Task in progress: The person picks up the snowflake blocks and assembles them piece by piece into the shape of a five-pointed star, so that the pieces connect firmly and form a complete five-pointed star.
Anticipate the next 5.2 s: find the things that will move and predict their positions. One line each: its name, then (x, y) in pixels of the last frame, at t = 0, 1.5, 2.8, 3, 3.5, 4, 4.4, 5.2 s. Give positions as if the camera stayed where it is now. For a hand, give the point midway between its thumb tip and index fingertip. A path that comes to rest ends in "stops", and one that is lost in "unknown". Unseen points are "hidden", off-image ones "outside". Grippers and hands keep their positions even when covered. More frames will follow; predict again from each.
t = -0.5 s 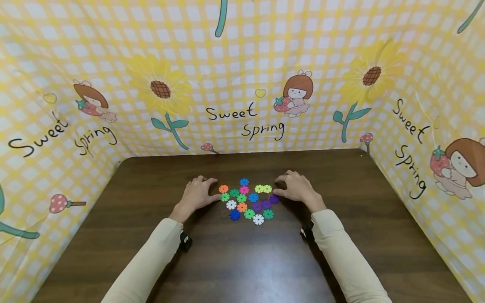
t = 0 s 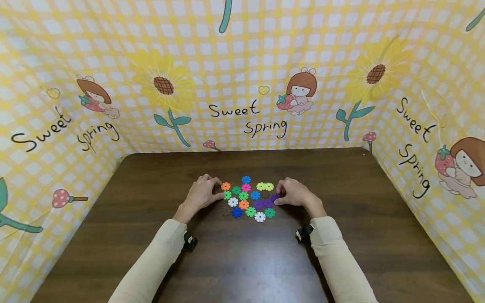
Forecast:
light green snowflake block: (227, 195) (244, 192) (246, 193) (248, 194) (249, 195) (248, 195) (244, 194) (244, 200)
purple snowflake block: (276, 198) (252, 187) (251, 189) (253, 190) (253, 190) (252, 191) (249, 190) (248, 196)
yellow snowflake block: (261, 186) (261, 186) (261, 186) (261, 186) (261, 186) (261, 186) (261, 186) (256, 196)
left hand: (216, 188) (236, 191) (238, 193) (240, 192) (240, 193) (240, 195) (237, 193) (236, 199)
right hand: (268, 197) (245, 187) (243, 190) (245, 191) (244, 190) (250, 190) (255, 194) (249, 197)

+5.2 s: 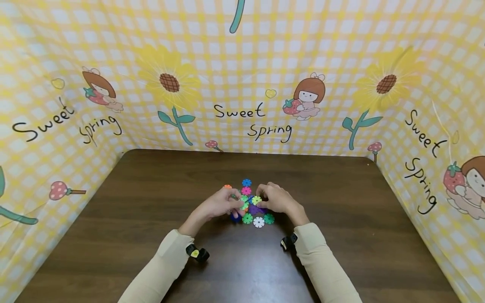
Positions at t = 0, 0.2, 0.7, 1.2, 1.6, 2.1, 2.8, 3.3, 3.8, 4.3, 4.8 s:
yellow snowflake block: (257, 200) (255, 201) (257, 196) (255, 196) (253, 196) (251, 194) (250, 195) (248, 200) (243, 201) stops
right hand: (249, 200) (249, 200) (249, 193) (250, 195) (248, 195) (246, 193) (245, 193) (247, 198) (251, 208) (254, 211) (253, 212)

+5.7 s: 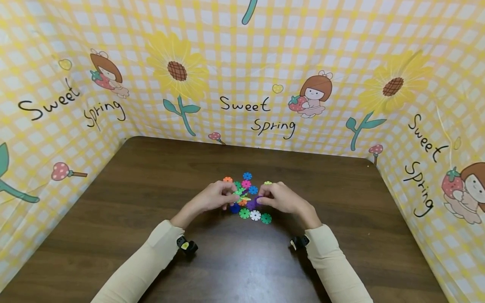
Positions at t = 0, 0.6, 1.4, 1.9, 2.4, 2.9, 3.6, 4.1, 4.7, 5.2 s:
light green snowflake block: (239, 196) (239, 197) (240, 197) (240, 195) (240, 194) (241, 194) (237, 193) (236, 197) (232, 203) (229, 207)
yellow snowflake block: (245, 199) (243, 202) (244, 204) (244, 200) (243, 201) (244, 201) (242, 203) (239, 205) (235, 208) (234, 209)
purple snowflake block: (257, 202) (254, 196) (251, 197) (253, 193) (253, 193) (253, 193) (251, 194) (246, 197) (242, 198) (242, 199)
left hand: (230, 197) (230, 198) (230, 200) (232, 195) (232, 194) (232, 194) (238, 193) (243, 199) (236, 201) (235, 202)
right hand: (250, 200) (248, 195) (247, 196) (247, 192) (247, 193) (246, 192) (245, 194) (242, 196) (243, 205) (246, 215)

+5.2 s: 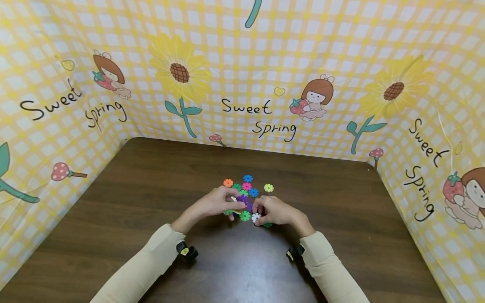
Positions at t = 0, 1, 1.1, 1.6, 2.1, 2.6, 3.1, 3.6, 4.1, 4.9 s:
purple snowflake block: (243, 201) (245, 206) (245, 206) (243, 211) (242, 214) (241, 214) (242, 213) (248, 207) stops
white snowflake block: (256, 218) (259, 214) (259, 214) (257, 211) (255, 209) (254, 208) (253, 206) (253, 201) stops
right hand: (247, 217) (249, 216) (248, 215) (247, 213) (246, 211) (245, 208) (244, 208) (244, 203) stops

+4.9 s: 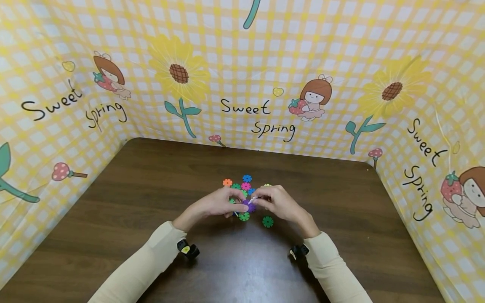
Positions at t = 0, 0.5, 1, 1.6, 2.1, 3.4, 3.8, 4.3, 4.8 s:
purple snowflake block: hidden hidden (243, 201) hidden hidden hidden (231, 198) (231, 201) hidden
yellow snowflake block: (236, 214) (238, 211) (241, 208) (238, 212) (235, 210) (233, 206) (230, 205) (229, 207) (230, 211)
purple snowflake block: (249, 205) (249, 204) (251, 203) (250, 202) (244, 200) (241, 197) (238, 197) (239, 201) (237, 206)
white snowflake block: (253, 199) (254, 199) (257, 196) (253, 195) (248, 192) (245, 190) (243, 189) (243, 193) (242, 195)
left hand: (239, 207) (236, 204) (234, 201) (240, 204) (236, 202) (232, 197) (226, 190) (226, 191) (233, 202)
right hand: (244, 201) (245, 199) (249, 198) (246, 196) (251, 203) (256, 219) stops

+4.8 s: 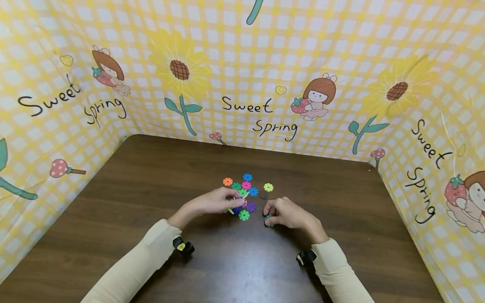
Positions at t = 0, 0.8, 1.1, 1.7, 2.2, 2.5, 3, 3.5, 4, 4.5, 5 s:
dark green snowflake block: (268, 220) (262, 204) (259, 202) (255, 198) stops
right hand: (257, 218) (253, 205) (251, 202) (249, 199) (246, 194) stops

